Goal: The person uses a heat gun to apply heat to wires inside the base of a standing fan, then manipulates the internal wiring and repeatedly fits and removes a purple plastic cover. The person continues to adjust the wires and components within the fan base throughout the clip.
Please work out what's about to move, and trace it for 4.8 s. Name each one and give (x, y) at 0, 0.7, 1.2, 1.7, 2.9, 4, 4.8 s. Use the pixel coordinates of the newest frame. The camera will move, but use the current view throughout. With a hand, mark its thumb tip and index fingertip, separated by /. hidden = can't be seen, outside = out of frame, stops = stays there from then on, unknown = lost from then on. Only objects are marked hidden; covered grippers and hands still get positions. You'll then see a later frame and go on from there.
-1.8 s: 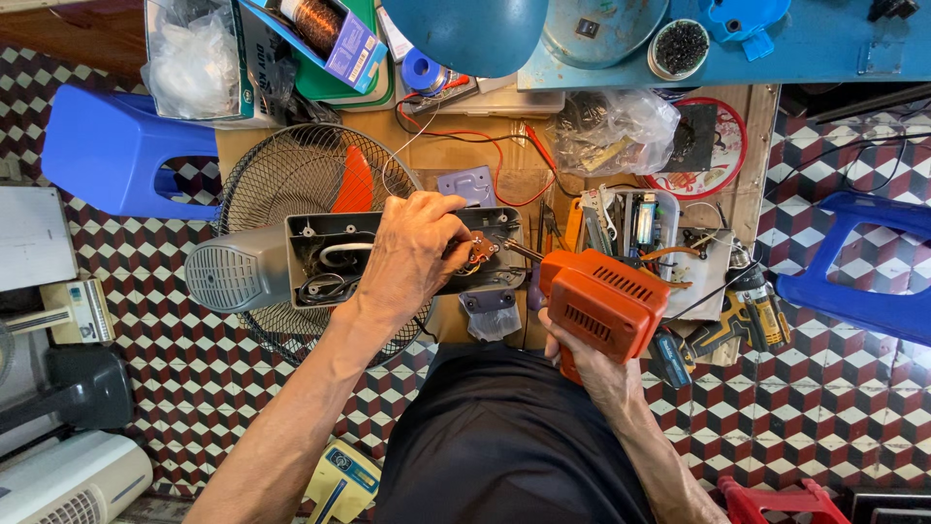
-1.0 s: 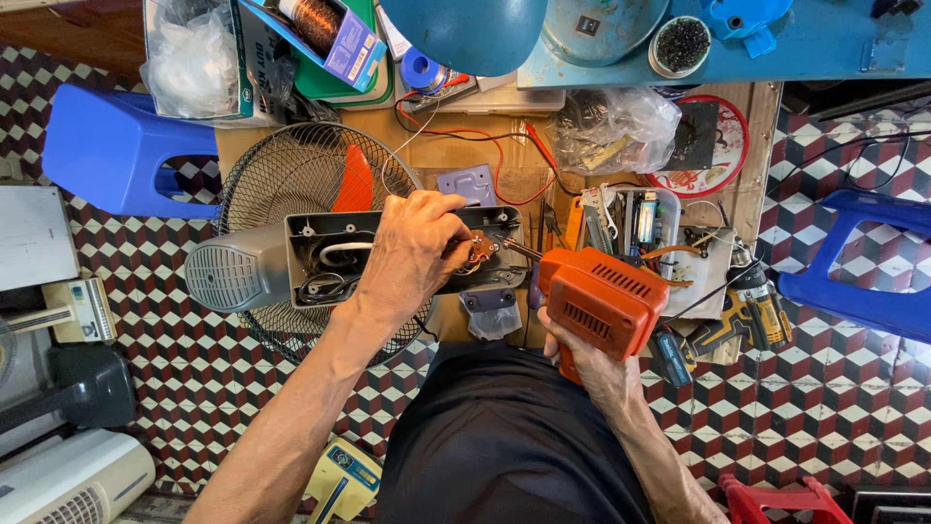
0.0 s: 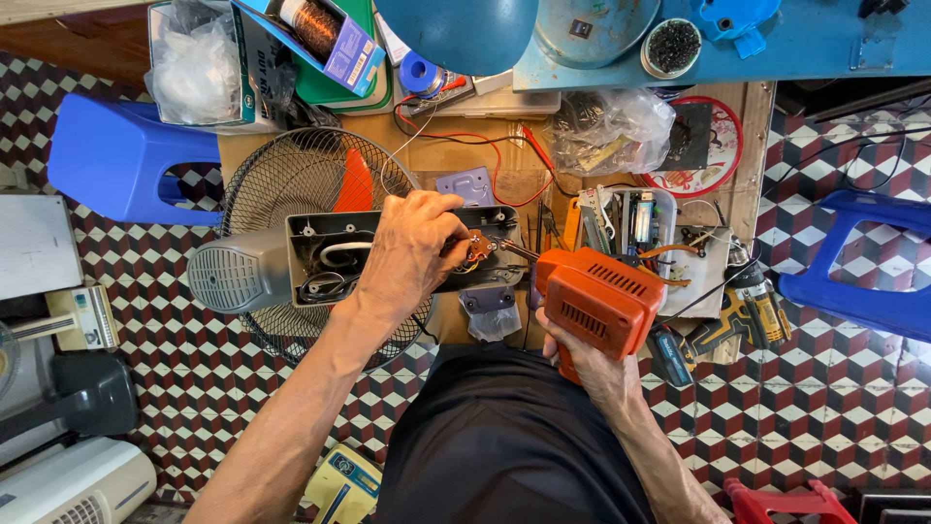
orange soldering gun: (596, 301) (610, 300) (622, 301) (622, 308) (639, 332) (616, 340) (575, 334)
fan switch wires: (455, 255) (453, 242) (450, 227) (455, 228) (461, 254) (448, 261) (456, 262)
left hand: (465, 249)/(460, 236) (458, 231)/(455, 220) (459, 213)/(451, 207) (469, 209)/(461, 203) (475, 224)/(461, 208) (440, 248)/(434, 236) (461, 248)/(456, 238)
right hand: (546, 319)/(546, 311) (556, 318)/(558, 314) (574, 320)/(567, 310) (570, 325)/(566, 316) (573, 330)/(576, 316) (555, 338)/(563, 317) (525, 344)/(542, 310)

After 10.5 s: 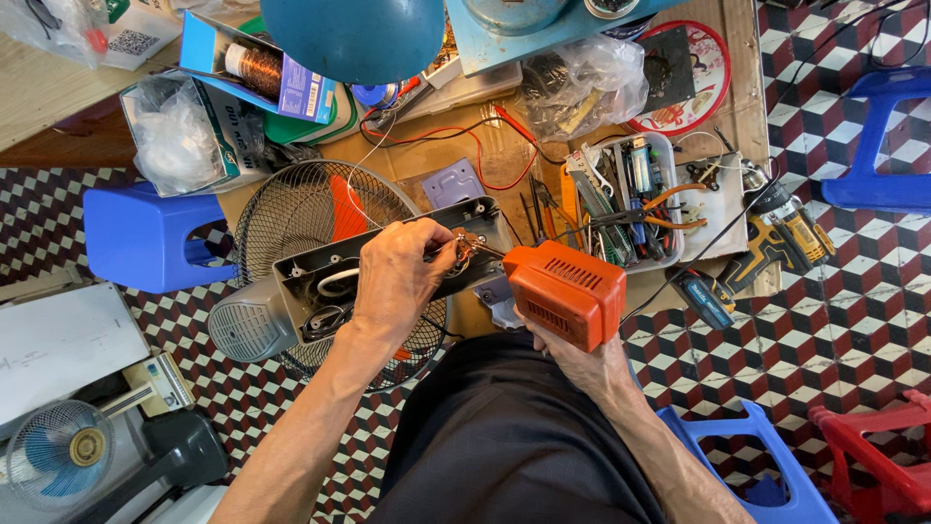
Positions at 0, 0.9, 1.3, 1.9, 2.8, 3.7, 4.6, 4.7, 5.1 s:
orange soldering gun: (566, 294) (564, 291) (563, 292) (586, 288) (598, 286) (602, 284) (609, 283) (609, 284) (606, 292)
right hand: (528, 317)/(532, 281) (529, 313)/(531, 279) (529, 315)/(534, 276) (537, 306)/(547, 279) (542, 304)/(547, 292) (545, 301)/(555, 283) (553, 300)/(573, 258) (553, 300)/(575, 256) (550, 307)/(567, 273)

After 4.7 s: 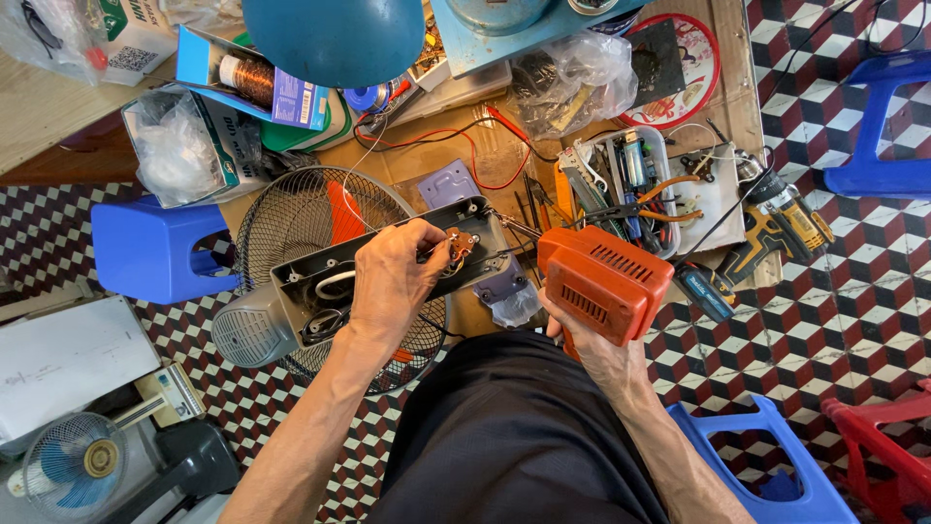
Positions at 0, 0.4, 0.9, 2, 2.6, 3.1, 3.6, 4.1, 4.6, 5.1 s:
orange soldering gun: (602, 284) (600, 292) (571, 303) (566, 300) stops
left hand: (450, 244)/(438, 241) (447, 243)/(436, 240) (436, 241)/(430, 238) (439, 226)/(433, 218) (447, 228)/(439, 222) stops
right hand: (548, 300)/(569, 257) (545, 308)/(561, 274) (523, 319)/(528, 315) (519, 318)/(524, 306) (514, 318)/(526, 287) (515, 318)/(522, 299) (515, 318)/(525, 292) (513, 319)/(526, 285) stops

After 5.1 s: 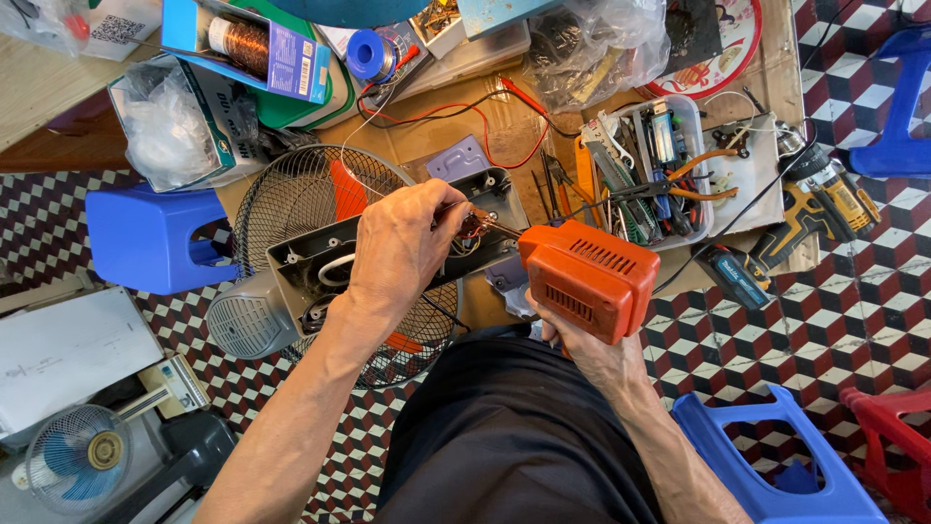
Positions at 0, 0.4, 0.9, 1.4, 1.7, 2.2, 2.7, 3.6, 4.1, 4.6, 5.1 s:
orange soldering gun: (586, 281) (611, 281) (597, 281) (587, 282) (585, 283) (590, 282) (592, 281) (586, 283) (594, 283) (599, 282) (621, 277)
left hand: (465, 209)/(454, 204) (465, 208)/(454, 205) (461, 210)/(452, 204) (462, 209)/(453, 203) (462, 210)/(454, 204) (463, 211)/(452, 205) (464, 213)/(453, 207) (461, 213)/(453, 206) (460, 213)/(450, 207) (456, 216)/(448, 200) (427, 204)/(417, 173)
right hand: (533, 299)/(543, 263) (551, 300)/(566, 263) (542, 299)/(549, 289) (534, 302)/(546, 265) (531, 304)/(542, 261) (533, 301)/(545, 268) (540, 302)/(543, 295) (532, 307)/(544, 269) (537, 306)/(552, 262) (540, 304)/(560, 257) (556, 296)/(582, 250)

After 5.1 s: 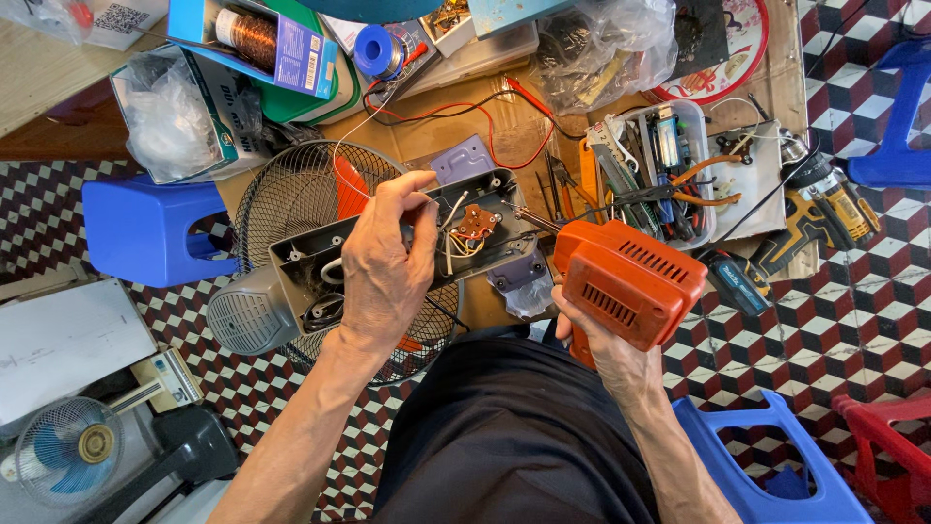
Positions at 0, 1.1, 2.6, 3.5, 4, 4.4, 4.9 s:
orange soldering gun: (626, 282) (689, 220) (694, 171) (667, 182) (637, 177) (622, 181) (629, 182)
fan switch wires: (455, 242) (457, 208) (428, 216) (440, 207) (437, 217) (439, 225) (437, 234)
strand of solder wire: (340, 140) (340, 140) (294, 89) hidden hidden hidden hidden
left hand: (434, 204)/(425, 173) (457, 200)/(443, 178) (281, 116)/(275, 119) (450, 214)/(440, 213) (443, 203)/(436, 217) (438, 207)/(427, 218) (430, 210)/(419, 199)
right hand: (560, 299)/(587, 254) (616, 253)/(614, 246) (625, 217)/(618, 213) (601, 230)/(599, 229) (584, 228)/(582, 227) (573, 231)/(572, 232) (584, 233)/(578, 228)

